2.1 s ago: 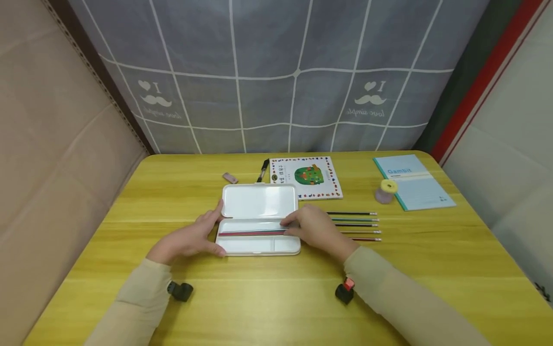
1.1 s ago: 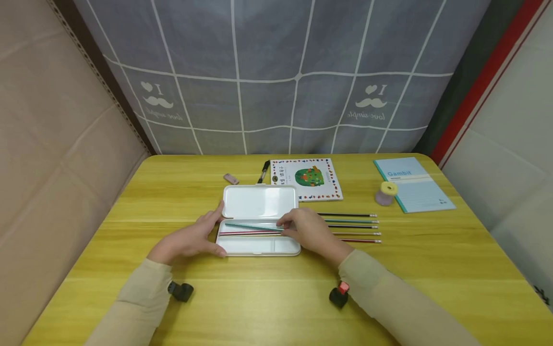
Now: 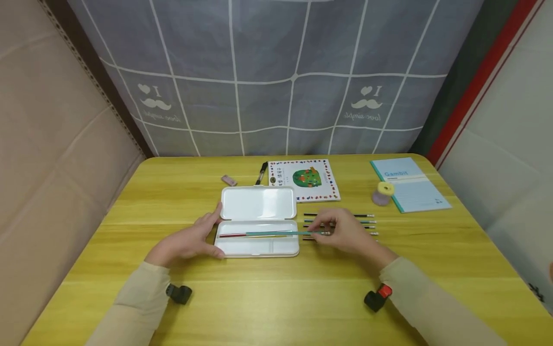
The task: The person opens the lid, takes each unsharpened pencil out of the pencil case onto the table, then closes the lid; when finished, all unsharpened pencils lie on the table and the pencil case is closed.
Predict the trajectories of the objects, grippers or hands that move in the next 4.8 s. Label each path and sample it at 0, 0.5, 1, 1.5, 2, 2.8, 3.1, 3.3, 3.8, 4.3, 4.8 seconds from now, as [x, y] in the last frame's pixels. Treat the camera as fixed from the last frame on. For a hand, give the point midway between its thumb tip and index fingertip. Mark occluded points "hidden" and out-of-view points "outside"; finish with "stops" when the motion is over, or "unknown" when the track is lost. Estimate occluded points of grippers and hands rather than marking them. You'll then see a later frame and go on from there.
teal pencil: [288, 233] [326, 235] [341, 241] [341, 245] stops
right hand: [311, 236] [346, 240] [361, 247] [363, 249] [356, 247] [302, 229] [289, 230] [284, 231] [279, 233] [279, 235] [282, 230]

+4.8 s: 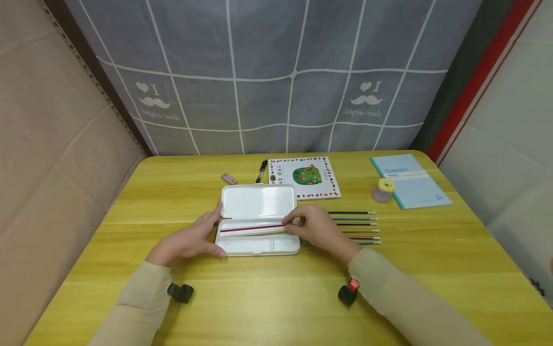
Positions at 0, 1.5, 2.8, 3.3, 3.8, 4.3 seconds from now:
red pencil: [257, 228] [332, 239] [343, 248] stops
right hand: [283, 228] [356, 245] [367, 252] [364, 251] [335, 231] [298, 225]

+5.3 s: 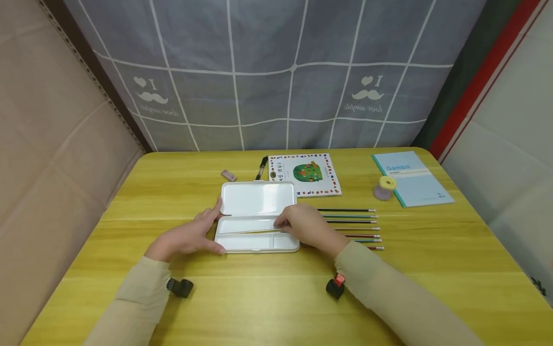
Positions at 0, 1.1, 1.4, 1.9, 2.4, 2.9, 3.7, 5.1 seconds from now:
yellow pencil: [257, 232] [263, 230] [272, 231] [298, 237] [327, 244] [342, 247] [343, 254] [343, 255]
right hand: [277, 230] [285, 229] [295, 230] [322, 237] [351, 246] [366, 251] [369, 260] [301, 208]

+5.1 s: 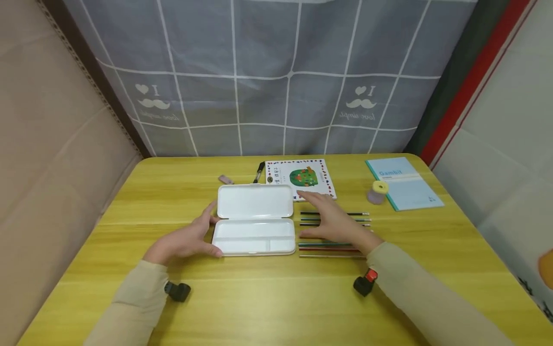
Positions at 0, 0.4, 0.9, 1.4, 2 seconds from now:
white pencil case: [255, 220] [254, 221] [254, 223] [251, 233] [252, 235]
right hand: [297, 213] [286, 201] [289, 204] [294, 232] [293, 252]

